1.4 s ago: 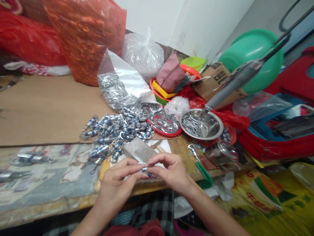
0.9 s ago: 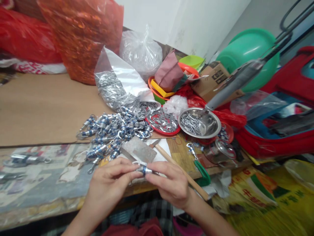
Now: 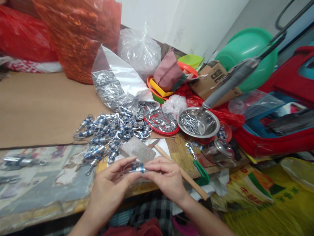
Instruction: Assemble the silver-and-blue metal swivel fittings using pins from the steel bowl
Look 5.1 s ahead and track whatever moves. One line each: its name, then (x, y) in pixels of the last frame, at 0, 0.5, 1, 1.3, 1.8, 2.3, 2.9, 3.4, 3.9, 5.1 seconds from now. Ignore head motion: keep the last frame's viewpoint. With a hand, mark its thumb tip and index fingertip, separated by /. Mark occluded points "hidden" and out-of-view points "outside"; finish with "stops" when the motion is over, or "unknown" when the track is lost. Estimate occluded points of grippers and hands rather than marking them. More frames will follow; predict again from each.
wooden-handled hammer: (178, 168) (178, 168) (178, 168) (178, 168) (178, 168) (178, 168) (178, 168) (178, 168) (176, 163) (174, 161)
silver-and-blue swivel hook: (139, 168) (139, 167) (136, 166) (136, 166) (136, 167) (137, 166) (137, 166) (136, 167) (136, 166) (6, 176)
left hand: (140, 171)/(137, 160) (142, 168)/(130, 147) (139, 167)/(129, 146) (138, 165)/(126, 146) (138, 165)/(126, 146) (139, 165)/(126, 145) (139, 165)/(127, 145) (139, 166)/(127, 146) (139, 166)/(127, 146) (79, 162)/(75, 152)
right hand: (142, 176)/(141, 171) (167, 128)/(163, 128) (163, 127)/(160, 124) (160, 127)/(160, 125) (163, 126)/(162, 123) (160, 129)/(160, 126) (142, 151)/(140, 151) (136, 155)/(133, 151) (173, 164)/(170, 156) (168, 137)/(164, 134)

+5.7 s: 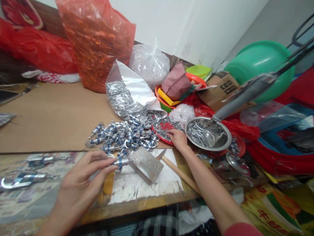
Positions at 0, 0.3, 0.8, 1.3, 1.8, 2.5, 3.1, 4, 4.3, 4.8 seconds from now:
wooden-handled hammer: (182, 174) (182, 174) (182, 174) (182, 174) (182, 174) (182, 174) (182, 174) (182, 174) (184, 178) (185, 192)
silver-and-blue swivel hook: (119, 163) (145, 169) (143, 171) (143, 175) (143, 174) (143, 175) (143, 178) stops
left hand: (114, 166)/(118, 162) (143, 172)/(145, 167) (142, 174)/(143, 160) (140, 177)/(146, 174) (143, 170)/(142, 173) (144, 177)/(137, 156) (142, 175)/(132, 153) (141, 174)/(130, 152) stops
right hand: (168, 134)/(166, 133) (167, 135)/(164, 134) (148, 169)/(144, 154) (149, 175)/(147, 153) (157, 191)/(146, 184) (154, 178)/(149, 174) (174, 152)/(169, 150) (158, 174)/(144, 171) (175, 171)/(174, 164) (174, 185)/(159, 169)

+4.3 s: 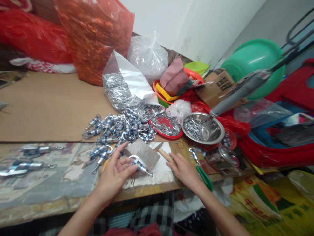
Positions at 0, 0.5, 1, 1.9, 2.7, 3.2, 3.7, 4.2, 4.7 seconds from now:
wooden-handled hammer: (179, 167) (180, 177) (185, 169) stops
left hand: (139, 164)/(127, 143) (139, 163)/(126, 143) (139, 165)/(138, 163) (139, 166)/(143, 165) (139, 166)/(142, 164) (141, 166)/(144, 165) (142, 168)/(145, 160) (140, 166)/(142, 167) (143, 168)/(141, 157)
right hand: (171, 162)/(170, 156) (169, 173)/(156, 158) (174, 161)/(170, 153) (182, 144)/(179, 142) (174, 148)/(172, 149) (175, 146)/(170, 145) (149, 163)/(141, 165) (149, 179)/(148, 169) (145, 174)/(143, 169)

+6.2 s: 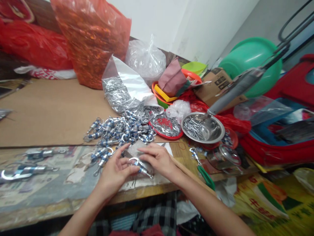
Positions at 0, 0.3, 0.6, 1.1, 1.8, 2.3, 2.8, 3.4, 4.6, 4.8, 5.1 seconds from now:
left hand: (141, 165)/(131, 144) (141, 165)/(130, 145) (142, 165)/(129, 144) (141, 164)/(132, 145) (141, 163)/(143, 164) (141, 164)/(140, 152) (142, 167)/(147, 164) (142, 167)/(144, 170) (142, 165)/(132, 150) stops
right hand: (143, 153)/(138, 150) (172, 161)/(171, 155) (173, 164)/(169, 148) (169, 164)/(164, 150) (167, 130)/(165, 130) (152, 150)/(156, 143) (149, 162)/(157, 153) (157, 179)/(147, 174) (169, 128)/(165, 126) (164, 132)/(160, 130) (143, 162)/(138, 165)

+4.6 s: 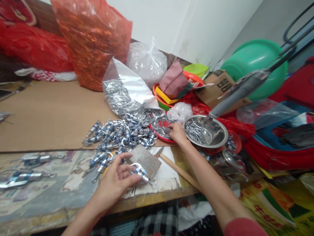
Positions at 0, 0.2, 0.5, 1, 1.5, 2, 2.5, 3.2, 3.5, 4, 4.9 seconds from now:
wooden-handled hammer: (182, 172) (182, 172) (182, 172) (182, 172) (191, 174) (182, 183) (184, 181) stops
silver-and-blue swivel hook: hidden hidden hidden hidden hidden hidden hidden (88, 141) (141, 168) (139, 169) (142, 175)
left hand: (142, 173)/(132, 156) (141, 174)/(132, 157) (142, 174)/(133, 157) (142, 174)/(133, 157) (142, 173)/(133, 156) (133, 173)/(124, 155) (87, 142)/(79, 138) (86, 143)/(87, 144) (136, 169)/(138, 153) (137, 173)/(141, 163) (137, 173)/(140, 179)
right hand: (170, 132)/(166, 129) (165, 136)/(161, 134) (143, 169)/(138, 172) (159, 158)/(155, 153) (182, 173)/(176, 158) (175, 178)/(170, 163) (169, 141)/(166, 138) (167, 130)/(163, 127) (161, 134)/(162, 126) (149, 168)/(142, 156) (153, 180)/(142, 181)

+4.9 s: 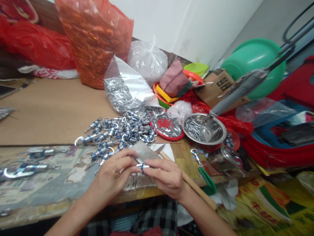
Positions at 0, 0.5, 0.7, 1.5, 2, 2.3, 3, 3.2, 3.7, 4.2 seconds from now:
wooden-handled hammer: (185, 177) (185, 177) (185, 177) (185, 177) (185, 177) (185, 177) (181, 172) (183, 172) (182, 178) (179, 169)
left hand: (138, 165)/(140, 171) (144, 171)/(138, 152) (140, 167)/(132, 148) (143, 165)/(131, 144) (141, 165)/(129, 143) (140, 165)/(129, 143) (141, 166)/(128, 144) (142, 165)/(129, 144) (141, 166)/(127, 144) (140, 166)/(139, 162)
right hand: (152, 172)/(142, 173) (145, 175)/(144, 170) (160, 143)/(157, 142) (167, 127)/(165, 128) (143, 159)/(139, 162) (146, 166)/(138, 167) (169, 163)/(168, 153) (174, 165)/(172, 159) (173, 178)/(158, 162) (167, 156)/(164, 151)

